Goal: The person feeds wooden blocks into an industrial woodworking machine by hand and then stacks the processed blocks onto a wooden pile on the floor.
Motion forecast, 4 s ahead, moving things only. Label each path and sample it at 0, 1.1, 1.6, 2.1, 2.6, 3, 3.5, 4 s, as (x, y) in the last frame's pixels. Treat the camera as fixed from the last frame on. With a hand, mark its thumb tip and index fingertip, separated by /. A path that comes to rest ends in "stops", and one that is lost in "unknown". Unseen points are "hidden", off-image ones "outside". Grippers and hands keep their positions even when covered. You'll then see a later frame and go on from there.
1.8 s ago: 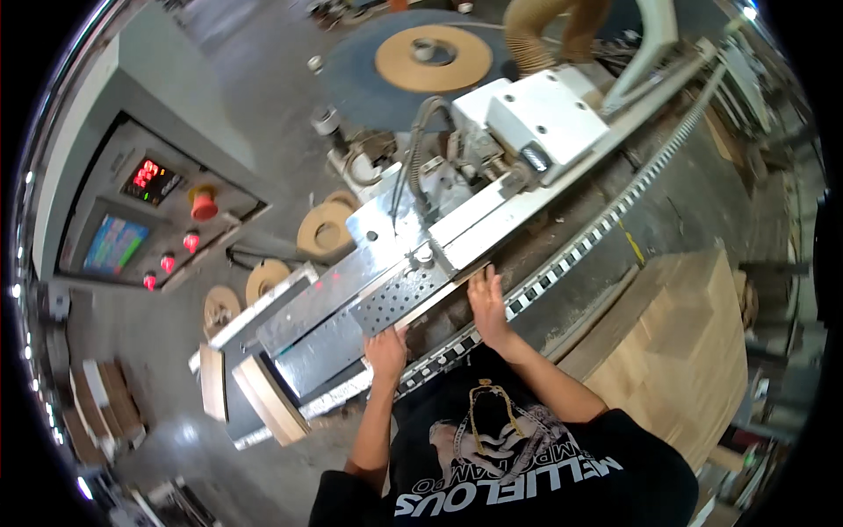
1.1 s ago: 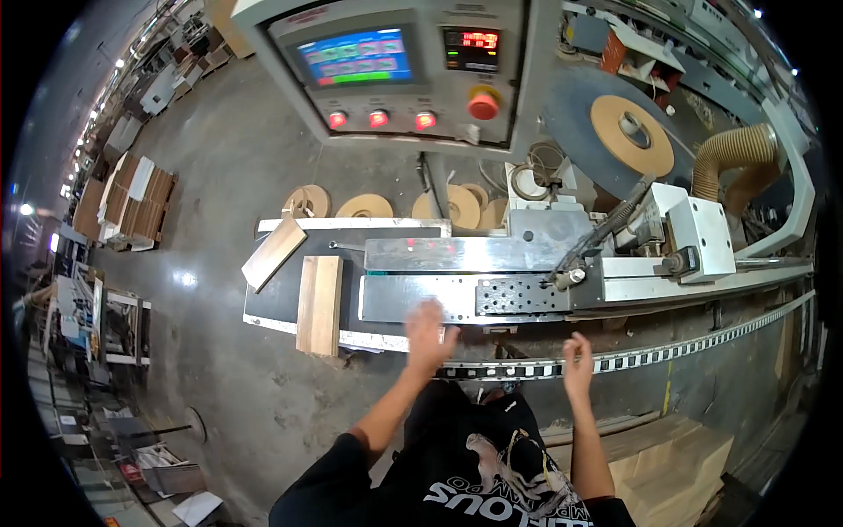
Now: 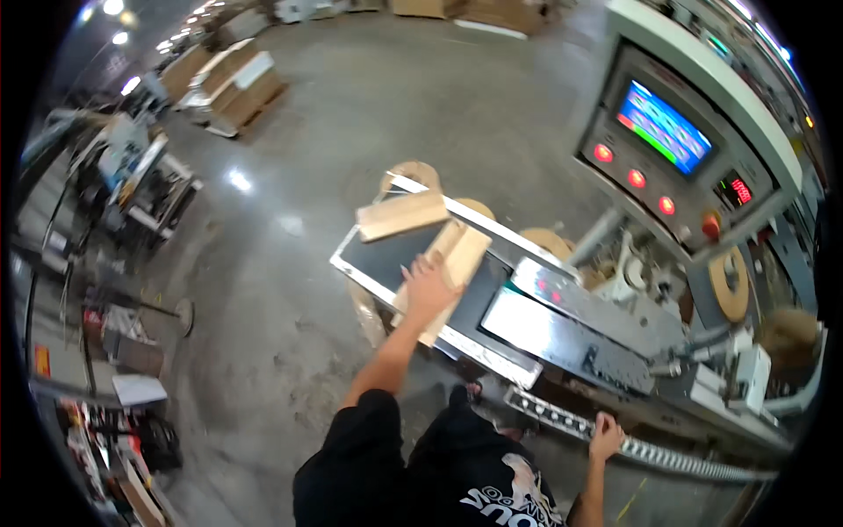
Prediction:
light wooden board: (444, 278) (572, 342) (589, 357) (615, 386) hidden hidden hidden hidden
light wooden board: hidden (429, 287) (429, 287) (429, 287) (429, 287) (426, 290) (433, 283) (492, 307)
left hand: (461, 288)/(434, 254) (545, 364)/(561, 337) (547, 365)/(561, 345) (590, 384)/(589, 366) (523, 330)/(520, 312) (442, 308)/(403, 277) (448, 302)/(423, 270) (484, 338)/(496, 293)
right hand: (598, 412)/(602, 414) (602, 388)/(596, 381) (621, 400)/(610, 390) (661, 418)/(644, 402) (558, 418)/(577, 404) stops

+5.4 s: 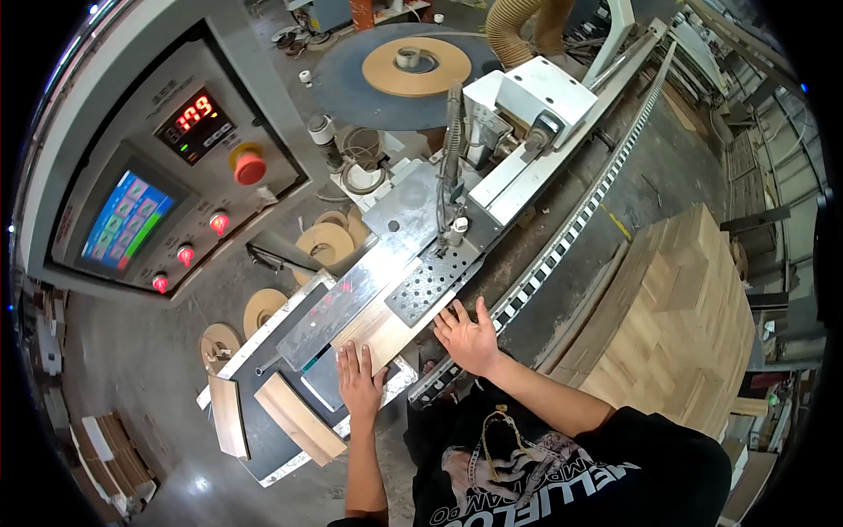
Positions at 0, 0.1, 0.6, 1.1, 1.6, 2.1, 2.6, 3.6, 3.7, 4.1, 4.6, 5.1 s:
light wooden board: (393, 320) (396, 318) (422, 294) (448, 289) hidden hidden hidden hidden hidden hidden hidden hidden
light wooden board: (299, 419) (299, 419) (299, 419) (299, 419) (293, 419) (286, 422) (380, 364) (394, 326) (396, 326) (408, 309) (444, 288) hidden
left hand: (385, 369)/(365, 345) (388, 367)/(369, 343) (413, 338)/(395, 322) (436, 311)/(411, 295) (311, 410)/(284, 425) (307, 421)/(278, 433) (393, 393)/(364, 360) (386, 364)/(368, 338) (382, 365)/(367, 340) (401, 348)/(385, 324) (432, 312)/(409, 307) (474, 345)/(448, 326)
right hand: (480, 297)/(451, 299) (485, 296)/(454, 297) (507, 262)/(480, 263) (486, 267)/(498, 251) (467, 348)/(465, 318) (466, 347)/(466, 316) (461, 350)/(463, 320) (445, 314)/(453, 295) (444, 316)/(451, 297) (458, 298)/(467, 283) (491, 249)/(490, 248) (578, 226)/(565, 223)

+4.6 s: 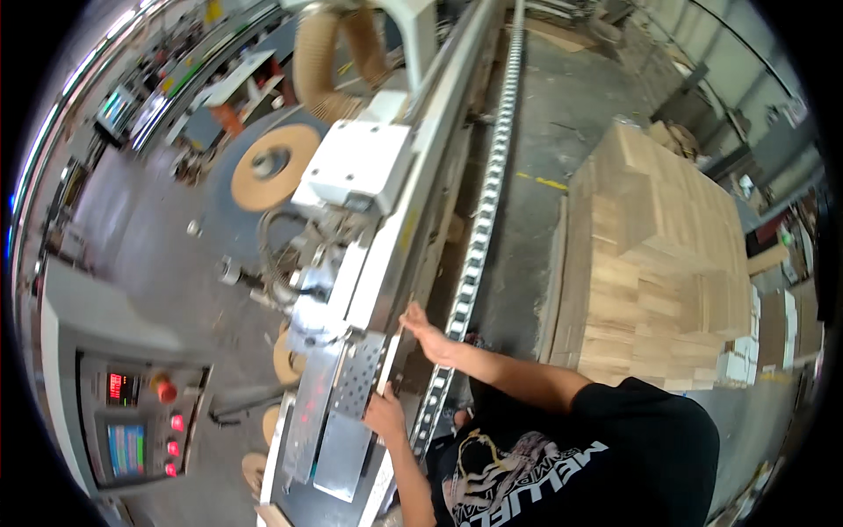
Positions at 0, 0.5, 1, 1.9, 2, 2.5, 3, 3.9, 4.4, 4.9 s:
left hand: (392, 383)/(372, 385) (441, 396)/(410, 389) (444, 392)/(420, 387) (423, 386)/(397, 377) (424, 394)/(400, 384) (511, 434)/(497, 423) (575, 380)/(567, 368) (728, 309)/(731, 300) unknown
right hand: (407, 313)/(418, 301) (493, 235)/(481, 237) (540, 352)/(541, 354) (562, 425)/(559, 425) (571, 432)/(567, 431) (580, 466)/(574, 469) (607, 460)/(601, 465) (657, 398)/(653, 403) (644, 430)/(639, 430) (684, 367)/(679, 365)

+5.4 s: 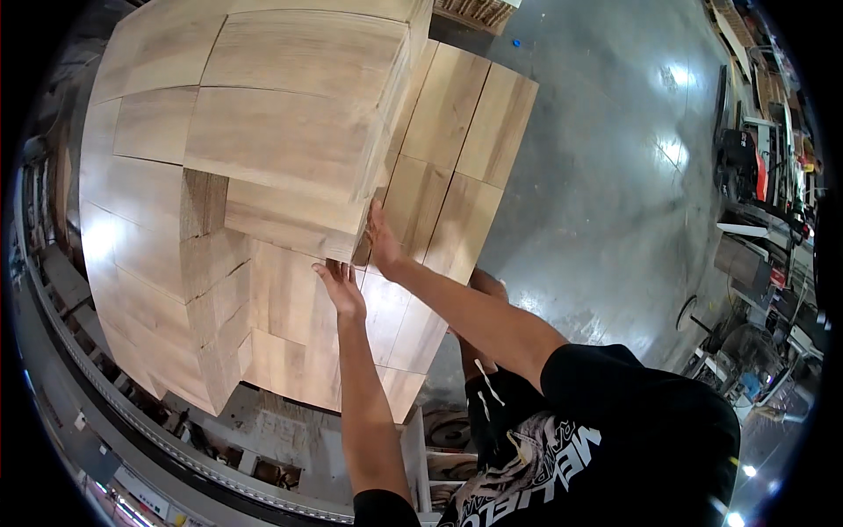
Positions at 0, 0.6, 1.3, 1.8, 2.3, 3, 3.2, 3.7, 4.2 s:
stack of light wooden boards: (294, 219) (298, 226) (321, 228) (314, 231) (336, 247) (449, 471) (471, 496) (494, 517) (484, 525)
left hand: (312, 265)/(329, 247) (316, 257)/(317, 248) (348, 271)/(350, 262) (313, 239)/(323, 227) (350, 275)/(350, 261) (467, 457)/(455, 440) (483, 487)/(471, 474) (502, 505)/(496, 496) (492, 511)/(486, 502)
right hand: (378, 202)/(368, 199) (372, 212)/(372, 203) (388, 226)/(395, 234) (322, 213)/(332, 190) (345, 243)/(351, 216) (452, 457)/(434, 435) (464, 484)/(457, 471) (484, 515)/(480, 503) (476, 526)/(475, 517)

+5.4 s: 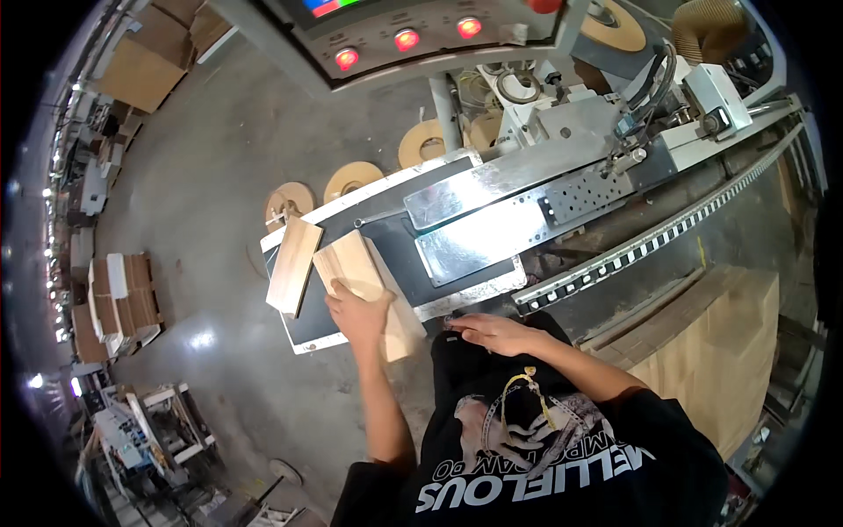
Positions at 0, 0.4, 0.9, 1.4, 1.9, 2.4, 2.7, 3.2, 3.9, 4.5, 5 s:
light wooden board: (353, 279) (331, 257) (522, 240) (545, 209) (555, 206) (597, 205) (604, 204) hidden hidden hidden hidden
light wooden board: hidden hidden (354, 297) (354, 297) (354, 297) (354, 297) (354, 297) (346, 290) (379, 265) (540, 211) (539, 215)
left hand: (390, 296)/(332, 284) (362, 292)/(317, 253) (524, 270)/(530, 219) (519, 249)/(512, 216) (526, 243)/(516, 227) (574, 221)/(554, 214) (561, 245)/(532, 224) (381, 297)/(329, 305) (404, 300)/(354, 275) (535, 242)/(526, 207) (498, 255)/(499, 226)
right hand: (462, 337)/(452, 324) (578, 292)/(560, 283) (623, 237)/(603, 232) (620, 217)/(586, 213) (639, 220)/(602, 211) (676, 202)/(642, 194) (676, 224)/(657, 210) (654, 268)/(632, 256) (633, 268)/(618, 255) (618, 222)/(582, 223) (608, 214)/(578, 209)

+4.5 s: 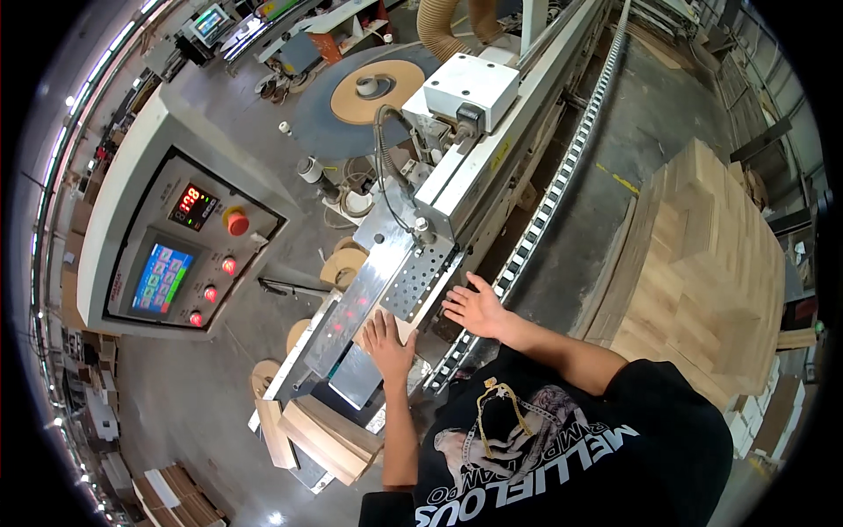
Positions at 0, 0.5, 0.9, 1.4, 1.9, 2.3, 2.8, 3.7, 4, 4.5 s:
light wooden board: (402, 311) (402, 315) (412, 300) (436, 284) hidden hidden hidden hidden hidden hidden
light wooden board: (324, 443) (324, 443) (324, 443) (324, 443) (324, 443) (315, 441) (315, 439) (397, 342) (384, 330) (385, 331)
left hand: (417, 334)/(390, 314) (398, 359)/(382, 340) (406, 346)/(383, 331) (421, 319)/(404, 327) (413, 341)/(393, 335) (333, 436)/(311, 460) (340, 430)/(321, 453) (417, 353)/(385, 330) (414, 339)/(391, 318) (403, 357)/(381, 342)
right hand: (469, 273)/(452, 288) (453, 276)/(440, 282) (461, 268)/(448, 276) (478, 240)/(466, 248) (481, 269)/(492, 235) (482, 280)/(480, 269) (483, 278)/(483, 275) (482, 278)/(485, 275) (455, 295)/(454, 293) (439, 285)/(437, 296)

